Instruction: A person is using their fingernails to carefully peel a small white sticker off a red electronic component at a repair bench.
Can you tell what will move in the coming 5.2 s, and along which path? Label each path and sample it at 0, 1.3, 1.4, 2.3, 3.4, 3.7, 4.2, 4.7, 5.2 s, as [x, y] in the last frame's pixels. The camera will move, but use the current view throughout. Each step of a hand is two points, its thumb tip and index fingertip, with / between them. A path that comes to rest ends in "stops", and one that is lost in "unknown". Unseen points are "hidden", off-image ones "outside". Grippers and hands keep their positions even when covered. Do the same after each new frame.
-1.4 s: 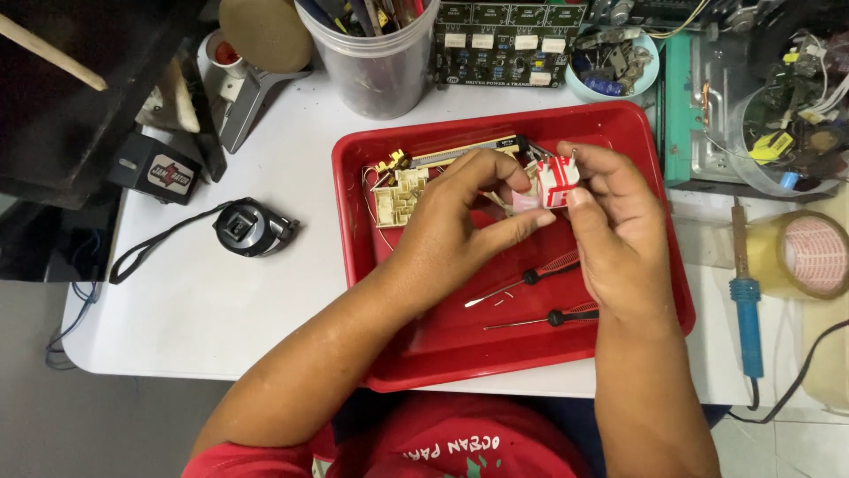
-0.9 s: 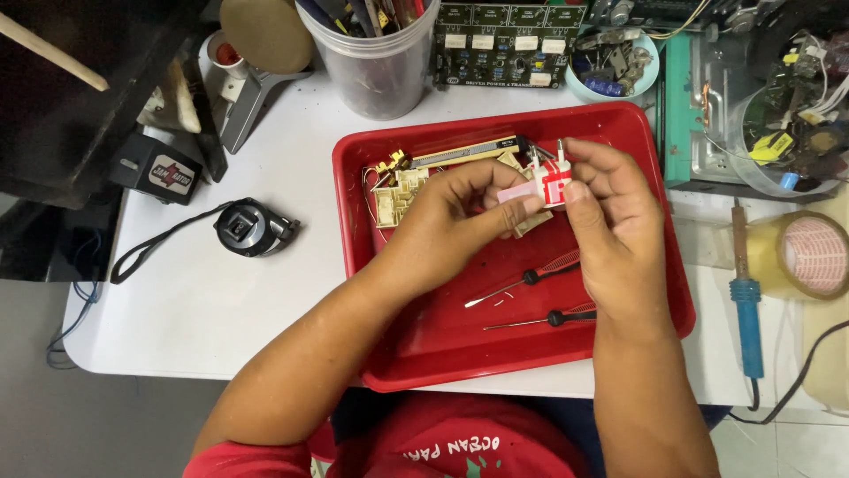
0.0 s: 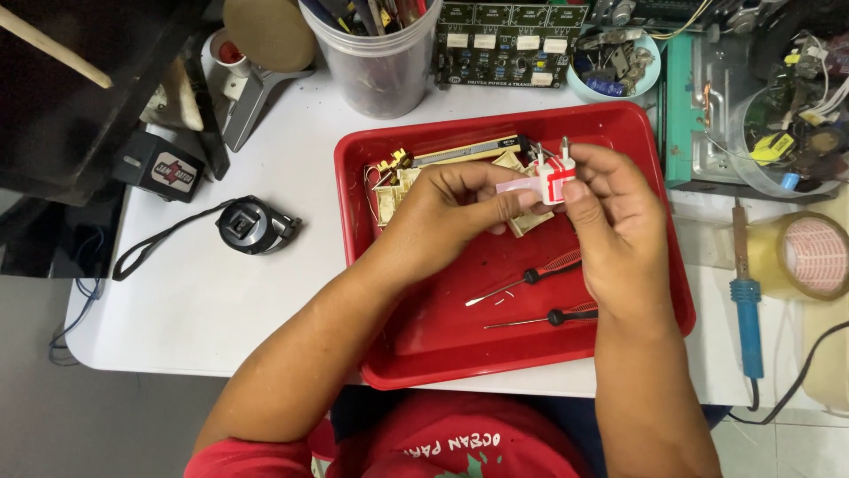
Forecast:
white plug adapter wrapped in red tape: [558, 182] [571, 184] [568, 181] [582, 183] [583, 192] [590, 194] [605, 173] [603, 176] [553, 190]
white and red sticker strip: [519, 187] [521, 187] [519, 189] [526, 197] [533, 219] [536, 224] [538, 192] [580, 182] [514, 213]
left hand: [532, 202]/[540, 193] [524, 195]/[547, 176] [524, 197]/[544, 182] [524, 216]/[560, 179] [519, 241]/[565, 209] [518, 252]/[573, 201] [515, 217]/[536, 200] [516, 214]/[523, 150] [543, 224]/[521, 218]
right hand: [569, 185]/[571, 149] [581, 190]/[578, 156] [574, 190]/[580, 159] [606, 176]/[593, 161] [606, 193]/[596, 164] [614, 179]/[578, 147] [632, 164]/[614, 148] [628, 168]/[618, 146] [562, 192]/[561, 163]

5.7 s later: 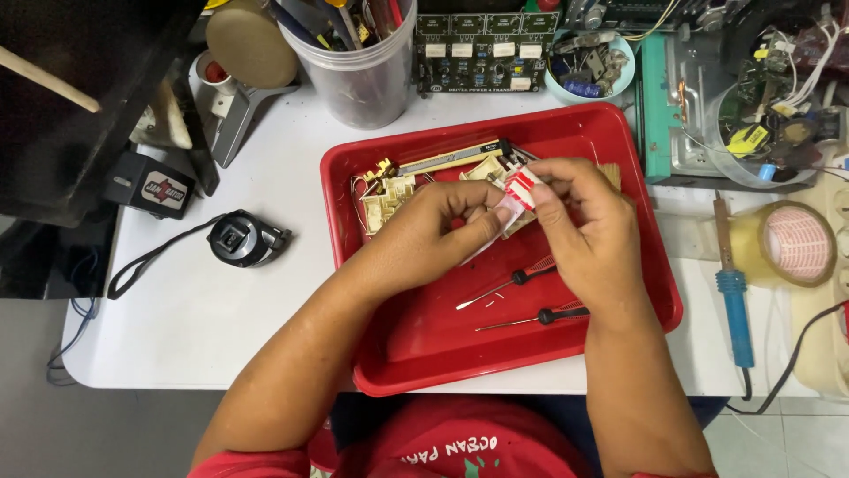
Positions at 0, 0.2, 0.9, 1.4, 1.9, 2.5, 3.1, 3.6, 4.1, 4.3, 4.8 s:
white plug adapter wrapped in red tape: [525, 189] [530, 185] [533, 188] [550, 196] [568, 197] [624, 157] [530, 192] [526, 182] [533, 193] [628, 149] [615, 150]
white and red sticker strip: [501, 216] [505, 221] [529, 213] [543, 223] [558, 239] [576, 188] [516, 216] [505, 202] [522, 214] [522, 242] [485, 170]
left hand: [504, 221]/[511, 230] [511, 217]/[521, 223] [518, 225]/[529, 231] [533, 240]/[529, 250] [547, 265]/[537, 271] [522, 237]/[497, 210] [529, 229]/[513, 209] [515, 210]/[518, 224] [524, 227]/[531, 229] [527, 255]/[546, 241] [489, 180]/[494, 186]
right hand: [536, 187]/[529, 169] [508, 205]/[526, 165] [550, 182]/[541, 161] [568, 177]/[542, 169] [595, 176]/[567, 176] [657, 148]/[630, 148] [545, 189]/[543, 171] [530, 200]/[533, 161] [556, 186]/[544, 164] [657, 145]/[635, 150] [638, 155]/[627, 141]

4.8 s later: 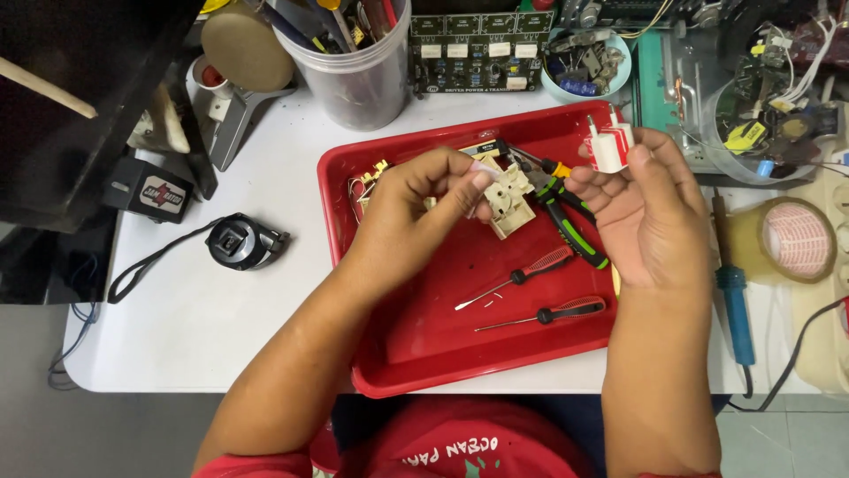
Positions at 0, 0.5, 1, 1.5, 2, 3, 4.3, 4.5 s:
white plug adapter wrapped in red tape: [612, 149] [586, 157] [580, 164] [576, 176] [560, 179] [455, 275] stops
white and red sticker strip: [483, 170] [473, 167] [475, 168] [479, 169] [470, 165] [492, 180] [560, 189] [551, 183]
left hand: [486, 181]/[491, 186] [477, 168]/[482, 181] [479, 171]/[481, 184] [484, 173]/[489, 182] [476, 169]/[481, 181] [493, 190]/[488, 194] [524, 291]/[539, 202] [519, 218]/[516, 158]
right hand: [635, 153]/[625, 139] [595, 180]/[594, 138] [574, 185]/[608, 127] [557, 172]/[581, 156] [556, 187]/[570, 159] [536, 201]/[528, 180] [608, 156]/[611, 155] [568, 180]/[568, 180]

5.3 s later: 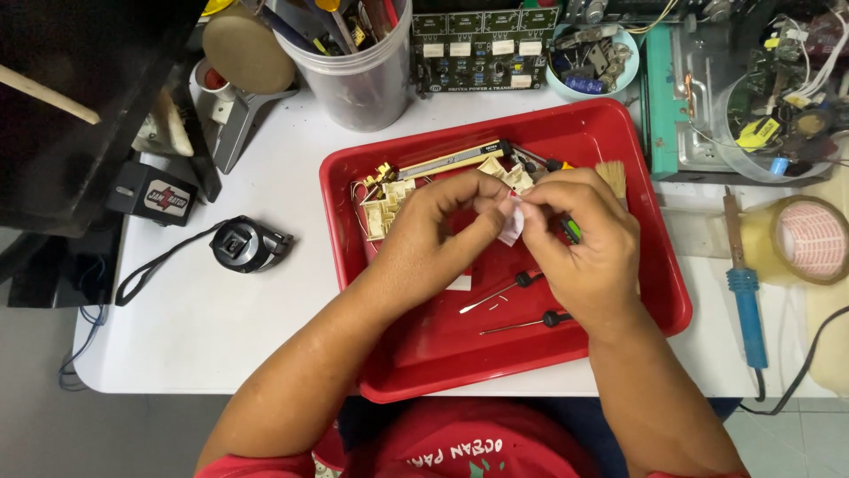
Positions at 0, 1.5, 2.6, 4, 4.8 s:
white and red sticker strip: [512, 218] [492, 204] [507, 209] [505, 194] [511, 200]
left hand: [507, 205]/[517, 213] [516, 209]/[525, 194] [508, 201]/[525, 204] [494, 189]/[507, 193] [514, 209]/[522, 199]
right hand: [526, 201]/[530, 197] [521, 198]/[521, 196] [523, 192]/[520, 192] [529, 200]/[521, 179] [522, 194]/[524, 186]

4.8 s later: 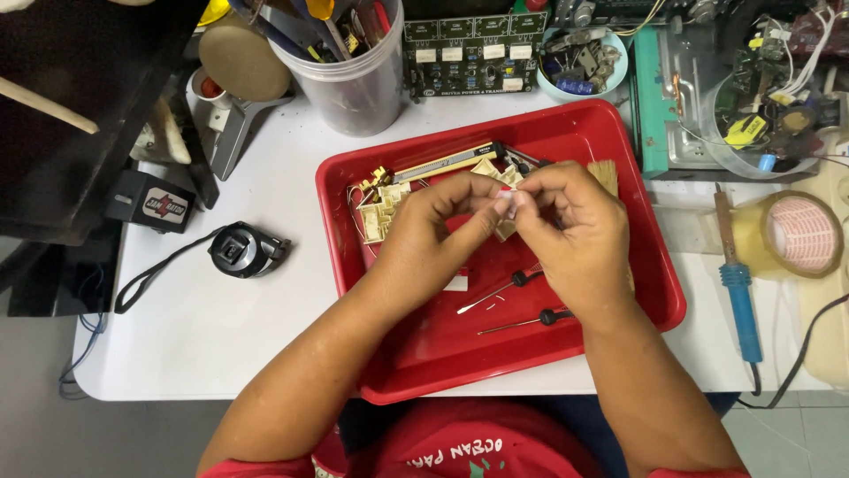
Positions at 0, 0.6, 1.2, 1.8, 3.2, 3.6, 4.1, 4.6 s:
white and red sticker strip: [505, 200] [494, 209] [491, 214] [495, 203] [490, 214] [493, 214] [489, 214] [496, 209]
left hand: [508, 209]/[516, 200] [493, 193]/[514, 195] [495, 194]/[514, 195] [491, 188]/[503, 191] [501, 199]/[519, 204] [492, 199]/[516, 205] [482, 195]/[511, 208] [497, 183]/[514, 202]
right hand: [516, 195]/[517, 187] [512, 198]/[503, 202] [516, 196]/[501, 197] [515, 195]/[510, 183] [510, 198]/[501, 198] [513, 203]/[502, 200] [512, 203]/[498, 200] [514, 202]/[500, 192]

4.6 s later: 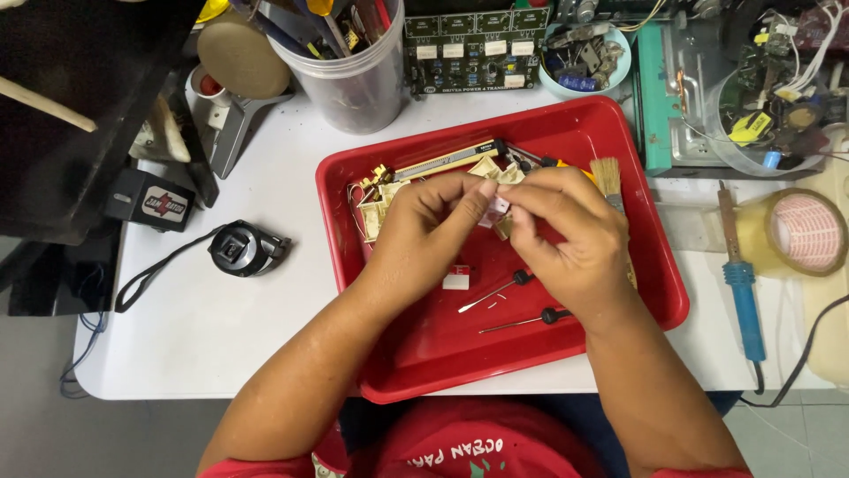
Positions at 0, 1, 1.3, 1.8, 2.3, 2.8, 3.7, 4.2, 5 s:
white and red sticker strip: [497, 207] [507, 196] [485, 198] [479, 204] [480, 202] [476, 201] [494, 199] stops
left hand: [499, 181]/[516, 200] [503, 192]/[514, 205] [500, 202]/[505, 196] [498, 205]/[501, 203] [501, 204]/[504, 201] [497, 204]/[503, 199] [501, 202]/[513, 199] [500, 196]/[508, 198] [504, 190]/[510, 190]

